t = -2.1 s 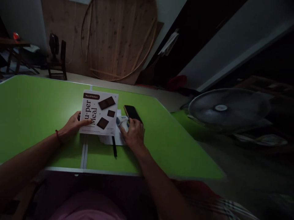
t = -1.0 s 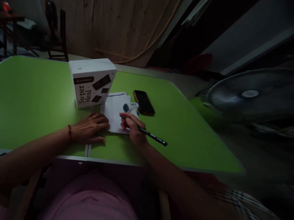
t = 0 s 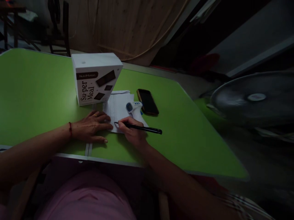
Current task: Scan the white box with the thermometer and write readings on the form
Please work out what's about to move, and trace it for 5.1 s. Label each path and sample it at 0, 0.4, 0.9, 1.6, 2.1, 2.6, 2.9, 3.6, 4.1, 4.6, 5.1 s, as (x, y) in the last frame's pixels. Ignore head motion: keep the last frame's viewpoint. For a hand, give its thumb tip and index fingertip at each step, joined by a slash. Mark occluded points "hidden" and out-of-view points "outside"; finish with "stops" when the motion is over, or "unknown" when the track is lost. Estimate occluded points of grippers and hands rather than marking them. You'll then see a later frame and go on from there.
white Super Meal box: (96, 80) (96, 80) (96, 80) (96, 80) (96, 80) (96, 80) (96, 80) (96, 80) (96, 80) (93, 82) (108, 94)
black pen: (139, 128) (139, 128) (139, 127) (141, 127) (143, 126) (141, 127) (143, 126) (145, 130) (128, 129) (125, 132) (125, 132)
left hand: (108, 143)/(113, 130) (107, 143)/(112, 129) (107, 143)/(112, 129) (107, 143)/(112, 129) (106, 143)/(112, 129) (106, 142)/(112, 129) (106, 142)/(112, 129) (106, 143)/(112, 129) (94, 103)/(86, 89) (88, 97)/(79, 86) (97, 104)/(93, 99)
right hand: (119, 122)/(118, 125) (120, 123)/(119, 126) (120, 122)/(119, 125) (121, 121)/(120, 125) (122, 121)/(122, 125) (121, 121)/(121, 125) (122, 121)/(122, 125) (124, 120)/(122, 121) (128, 119)/(118, 114) (130, 116)/(125, 110) (129, 115)/(135, 110)

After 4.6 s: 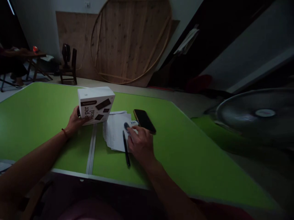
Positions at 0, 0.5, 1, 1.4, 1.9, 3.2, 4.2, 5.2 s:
white Super Meal box: (96, 106) (109, 116) (112, 121) (113, 120) (112, 120) (92, 101) (95, 103) (95, 103)
white and blue infrared thermometer: (132, 126) (134, 129) (143, 122) (121, 126) (122, 126) (133, 130) stops
black pen: (126, 149) (126, 149) (126, 149) (126, 149) (126, 149) (126, 149) (142, 145) (139, 149)
left hand: (92, 118)/(85, 109) (99, 124)/(96, 120) (103, 127)/(100, 122) (103, 127)/(102, 123) (103, 128)/(101, 123) (89, 114)/(82, 107) (113, 159)/(116, 148) (112, 159)/(116, 148)
right hand: (131, 136)/(126, 129) (130, 134)/(137, 130) (139, 129)/(133, 123) (124, 126)/(119, 128) (123, 126)/(117, 128) (134, 135)/(133, 130) (124, 140)/(127, 142) (123, 143)/(124, 146)

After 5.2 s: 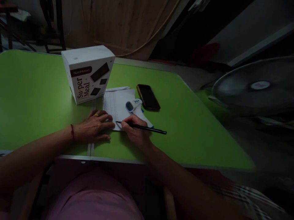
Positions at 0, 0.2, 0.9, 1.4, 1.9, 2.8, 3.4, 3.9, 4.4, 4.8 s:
white Super Meal box: (89, 75) (89, 75) (89, 75) (89, 75) (89, 75) (89, 75) (89, 75) (89, 75) (99, 87) (107, 96)
black pen: (142, 127) (142, 127) (144, 126) (143, 126) (145, 126) (143, 126) (144, 126) (143, 129) (124, 129) (124, 129)
left hand: (111, 139)/(114, 128) (111, 139)/(114, 128) (110, 139)/(114, 128) (110, 139)/(113, 128) (110, 139)/(114, 128) (109, 139)/(113, 128) (109, 139)/(113, 128) (106, 117)/(103, 110) unknown
right hand: (122, 122)/(124, 125) (122, 122)/(124, 125) (123, 121)/(125, 125) (123, 121)/(125, 125) (124, 121)/(126, 125) (123, 121)/(126, 124) (124, 121)/(126, 124) (128, 118)/(126, 117) (135, 115)/(136, 105) (135, 110)/(140, 107)

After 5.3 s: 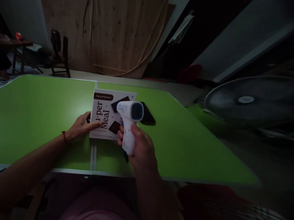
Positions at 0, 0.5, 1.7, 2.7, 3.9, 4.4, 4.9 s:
white Super Meal box: (112, 115) (112, 115) (110, 112) (95, 96) stops
white and blue infrared thermometer: (130, 123) (127, 123) (146, 136) (136, 123) stops
black pen: (126, 156) (126, 156) (126, 156) (127, 141) (149, 142) (143, 138) (144, 141)
left hand: (103, 124)/(100, 119) (103, 125)/(99, 119) (102, 119)/(97, 115) (93, 116)/(89, 109) (103, 140)/(117, 130) (110, 154)/(115, 142) (110, 154)/(115, 142)
right hand: (130, 123)/(122, 128) (126, 124)/(120, 128) (145, 142)/(129, 136) (122, 135)/(118, 130) (129, 133)/(129, 129) (124, 135)/(126, 137) (124, 137)/(127, 141)

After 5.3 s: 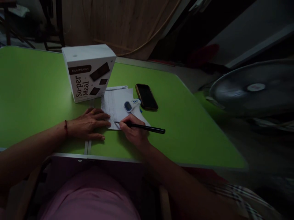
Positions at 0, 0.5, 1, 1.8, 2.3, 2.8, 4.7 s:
black pen: (141, 126) (142, 126) (142, 126) (146, 126) (145, 125) (144, 125) (124, 136)
right hand: (121, 122)/(123, 126) (121, 122)/(124, 126) (122, 122)/(124, 126) (125, 121)/(126, 125) (123, 121)/(125, 125) (123, 121)/(124, 125) (131, 116)/(129, 108)

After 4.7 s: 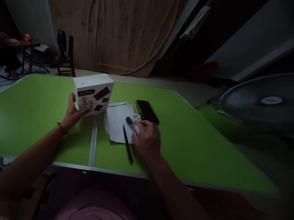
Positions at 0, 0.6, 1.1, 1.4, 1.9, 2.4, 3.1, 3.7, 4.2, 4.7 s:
white Super Meal box: hidden (113, 111) (114, 114) (114, 114) (113, 113) (113, 113) (113, 113) (114, 113) (98, 97) (95, 96)
white and blue infrared thermometer: (135, 122) (138, 124) (135, 126) (128, 120) (126, 120) (126, 120) (142, 127) (139, 125) (137, 121) (137, 121)
black pen: (127, 144) (127, 144) (127, 144) (127, 144) (127, 144) (127, 144) (127, 144) (127, 144) (128, 142) (134, 132)
right hand: (135, 131)/(133, 122) (134, 127)/(140, 125) (135, 127)/(125, 124) (127, 122)/(122, 125) (124, 121)/(120, 125) (125, 121)/(119, 125) (144, 129)/(133, 129) (134, 127)/(138, 121) (125, 134)/(125, 132) (133, 133)/(136, 121)

